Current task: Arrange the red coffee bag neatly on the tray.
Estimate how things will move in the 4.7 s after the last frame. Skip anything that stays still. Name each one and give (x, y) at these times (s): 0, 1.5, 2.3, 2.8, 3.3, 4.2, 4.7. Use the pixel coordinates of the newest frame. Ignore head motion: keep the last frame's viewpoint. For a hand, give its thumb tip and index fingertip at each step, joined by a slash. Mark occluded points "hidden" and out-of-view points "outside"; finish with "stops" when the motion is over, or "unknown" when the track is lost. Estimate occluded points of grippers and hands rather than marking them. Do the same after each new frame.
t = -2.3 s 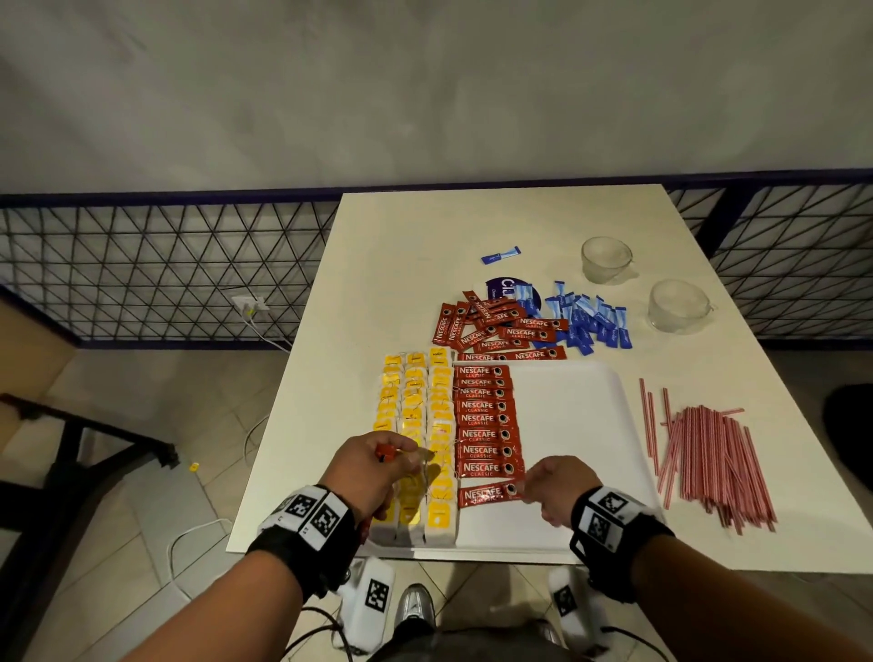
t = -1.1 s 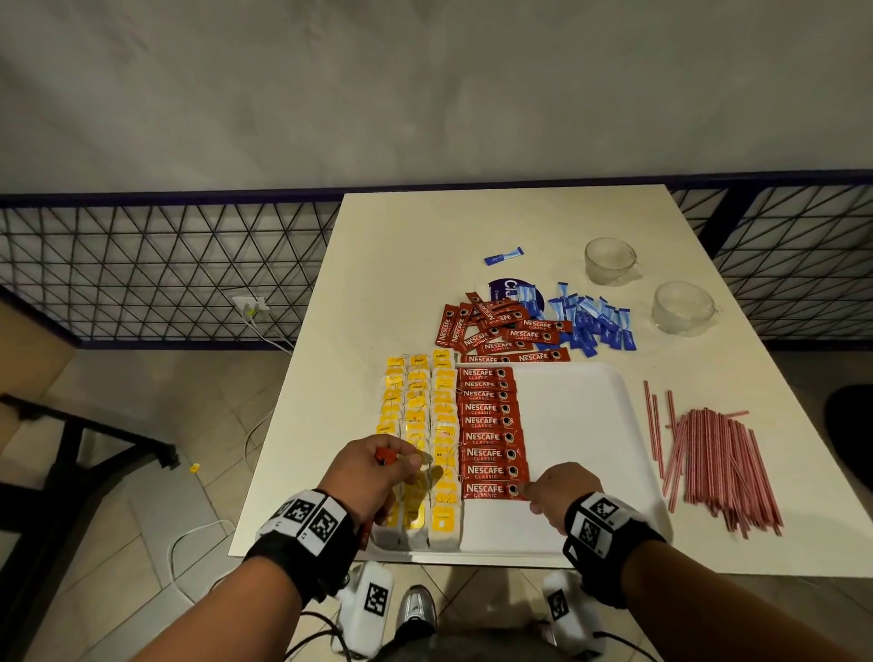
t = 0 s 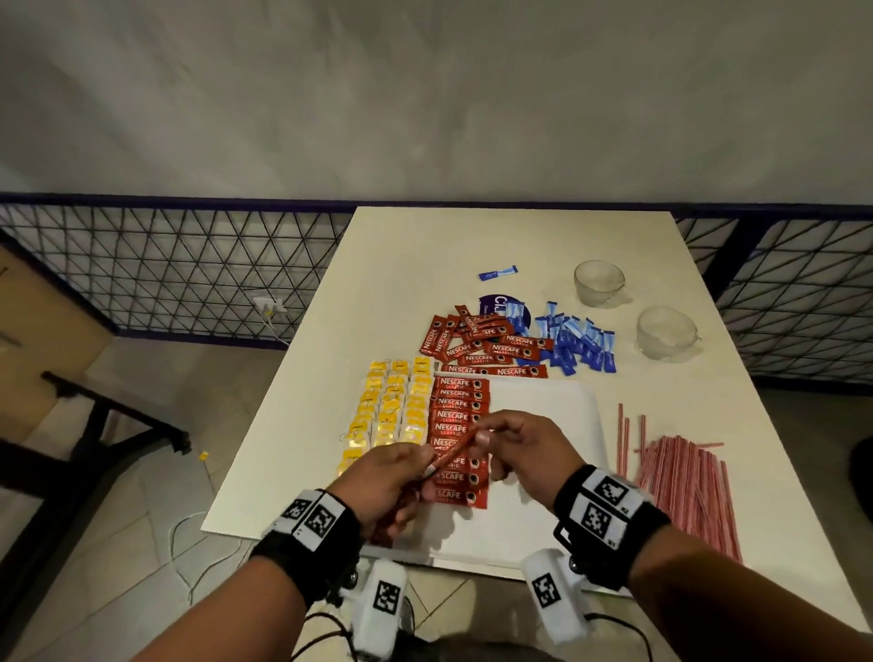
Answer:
red Nescafe sachet: (452, 452) (462, 515) (450, 511) stops
red Nescafe sachet: hidden hidden (392, 454) (442, 451) (471, 523) (452, 534) (452, 535)
left hand: (435, 443)/(434, 474) (331, 489)/(326, 508) (379, 462)/(388, 435) (410, 448)/(405, 458) (339, 463)/(342, 473) (329, 499)/(330, 506) (329, 498)/(327, 507)
right hand: (479, 438)/(472, 433) (473, 510)/(498, 529) (411, 456)/(417, 454) (457, 440)/(457, 450) (490, 523)/(492, 524) (447, 534)/(443, 519) (445, 526)/(438, 508)

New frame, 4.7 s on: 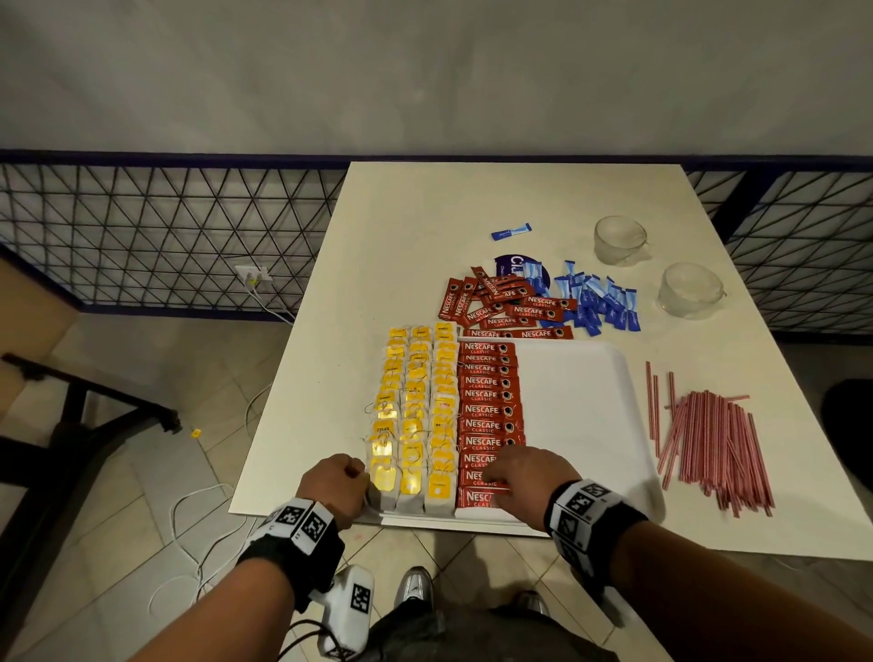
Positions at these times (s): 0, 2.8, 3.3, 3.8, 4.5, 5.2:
bunch of red Nescafe sachets: (473, 298) hidden hidden hidden (412, 340) (452, 445)
red Nescafe sachet: hidden hidden hidden hidden (500, 353) (530, 446)

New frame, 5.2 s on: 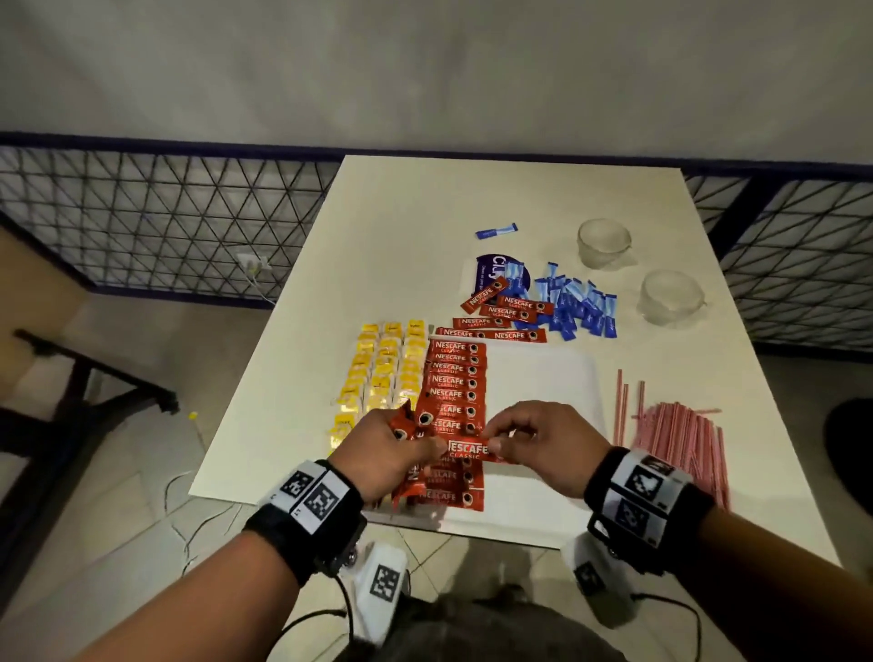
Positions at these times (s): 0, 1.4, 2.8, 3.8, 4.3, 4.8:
bunch of red Nescafe sachets: (406, 444) (323, 470) (367, 448) (369, 316) (345, 333) (333, 342)
red Nescafe sachet: (468, 449) (436, 510) (447, 511) stops
red Nescafe sachet: hidden hidden hidden (411, 337) (462, 342) (457, 346)
left hand: (454, 443)/(448, 431) (354, 477)/(356, 473) (394, 458)/(390, 457) (387, 340)/(378, 323) (364, 351)/(356, 336) (354, 360)/(343, 347)
right hand: (487, 442)/(484, 440) (447, 500)/(437, 496) (386, 419)/(382, 411) (438, 336)/(437, 337) (493, 342)/(492, 346) (477, 343)/(483, 349)

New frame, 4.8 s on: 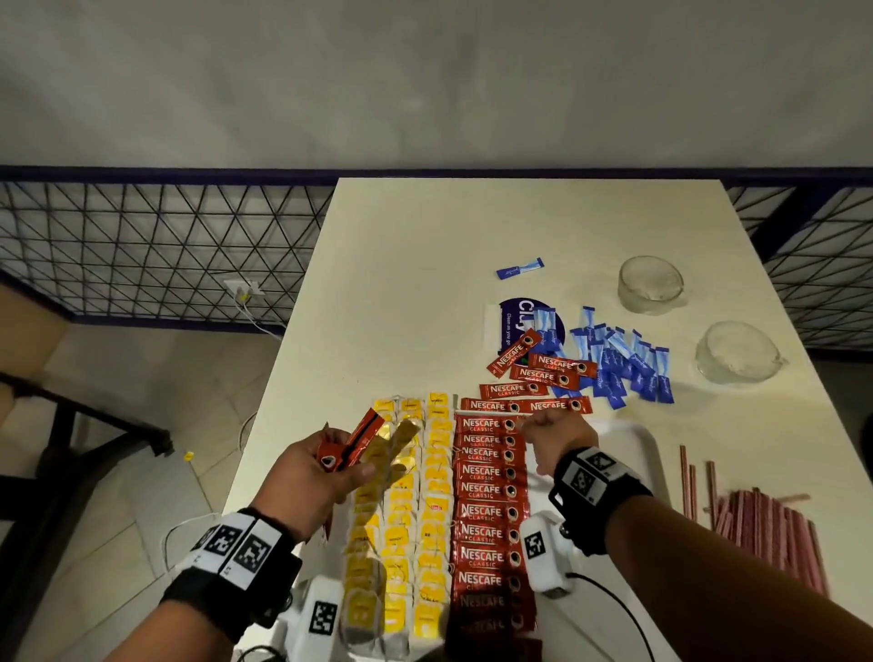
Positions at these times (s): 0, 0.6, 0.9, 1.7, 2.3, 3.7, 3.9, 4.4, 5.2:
bunch of red Nescafe sachets: (345, 448) (341, 457) (348, 458) (399, 442) (376, 405) (307, 460) stops
red Nescafe sachet: hidden hidden hidden (445, 419) (435, 433) (491, 444) (489, 444) (489, 439) (490, 435)
left hand: (372, 469)/(358, 452) (367, 476)/(354, 459) (374, 478)/(361, 463) (425, 438)/(426, 436) (416, 407)/(410, 410) (326, 459)/(326, 463) (324, 463)/(325, 467) (330, 465)/(328, 473) (336, 464)/(332, 465)
right hand: (513, 419)/(519, 426) (514, 417)/(519, 425) (521, 404)/(534, 419) (457, 409)/(456, 422) (444, 441)/(438, 435) (520, 466)/(519, 460) (521, 457)/(519, 459) (515, 442)/(524, 445) (512, 423)/(534, 438)

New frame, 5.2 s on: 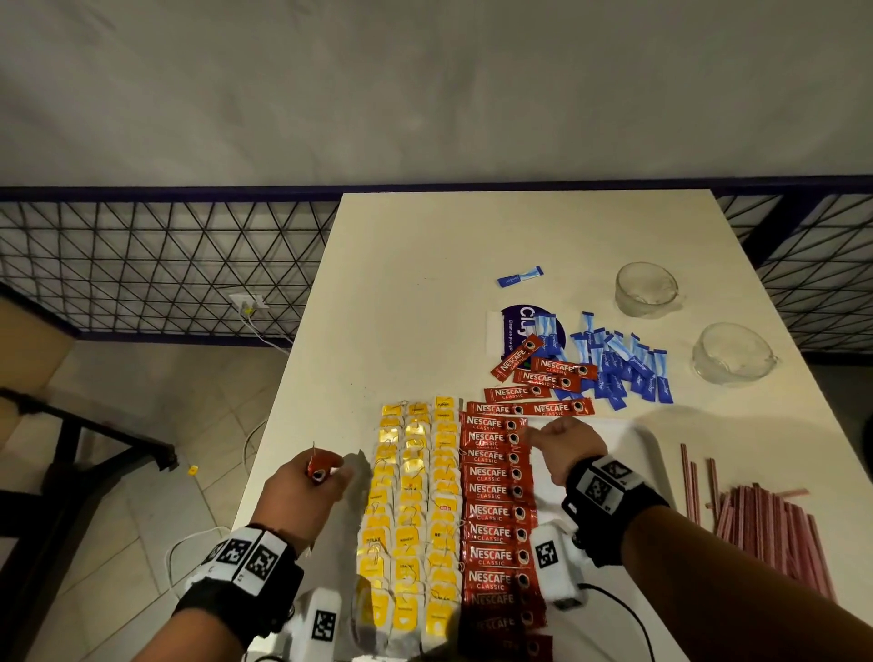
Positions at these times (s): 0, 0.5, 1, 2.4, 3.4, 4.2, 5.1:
bunch of red Nescafe sachets: (321, 465) (428, 442) (395, 444) (380, 418) (323, 474) (322, 479) (405, 451)
red Nescafe sachet: hidden hidden (442, 423) (460, 418) (496, 458) (496, 454) hidden
left hand: (348, 466)/(344, 467) (449, 452)/(439, 421) (441, 463)/(426, 450) (428, 429)/(415, 407) (351, 478)/(344, 476) (352, 481)/(347, 481) (455, 479)/(445, 424)
right hand: (517, 424)/(538, 438) (434, 438)/(442, 445) (473, 414)/(480, 424) (497, 420)/(505, 430) (533, 464)/(528, 468) (526, 463)/(530, 470) (424, 452)/(423, 458)

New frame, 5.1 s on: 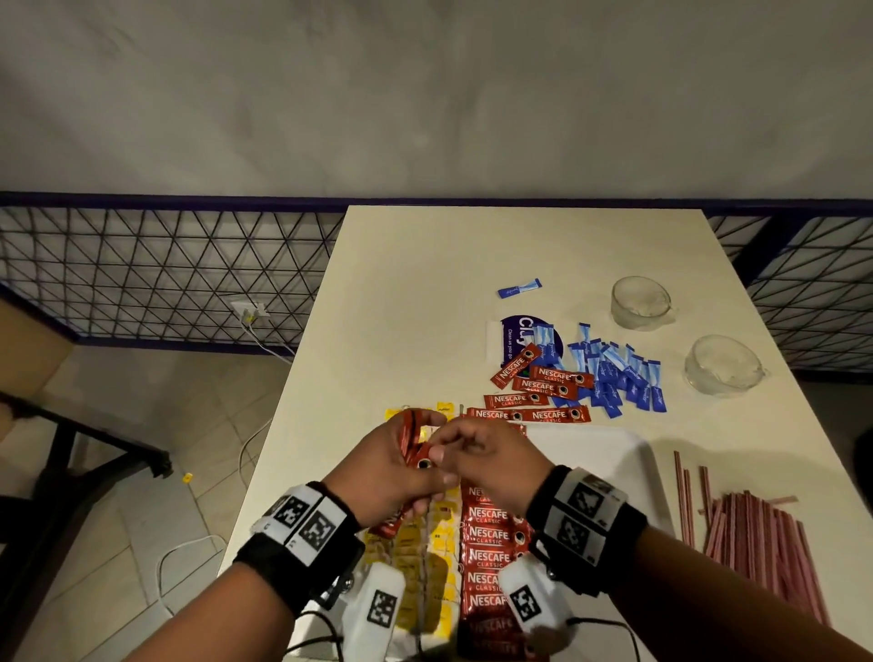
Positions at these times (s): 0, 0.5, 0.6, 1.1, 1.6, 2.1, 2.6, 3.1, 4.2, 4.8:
bunch of red Nescafe sachets: (409, 450) (391, 438) (383, 431) (325, 463) (321, 482) (321, 485) (353, 477) hidden hidden hidden
red Nescafe sachet: (421, 457) (448, 440) (449, 435) (513, 466) (498, 479) stops
red Nescafe sachet: hidden hidden hidden hidden hidden hidden hidden (442, 448) (501, 468) (502, 500)
left hand: (457, 477)/(448, 425) (433, 452)/(424, 471) (425, 442)/(420, 462) (354, 457)/(348, 479) (352, 473)/(346, 498) (354, 476)/(346, 499) (385, 480)/(376, 503) (428, 465)/(433, 468) (370, 454)/(372, 449) (353, 503)/(355, 514)
right hand: (428, 451)/(428, 456) (474, 421)/(471, 431) (478, 418)/(474, 429) (552, 468)/(543, 474) (531, 482)/(527, 483) (520, 478)/(529, 488) (485, 442)/(492, 446) (459, 438)/(462, 444) (536, 470)/(531, 478) (534, 508)/(534, 506)

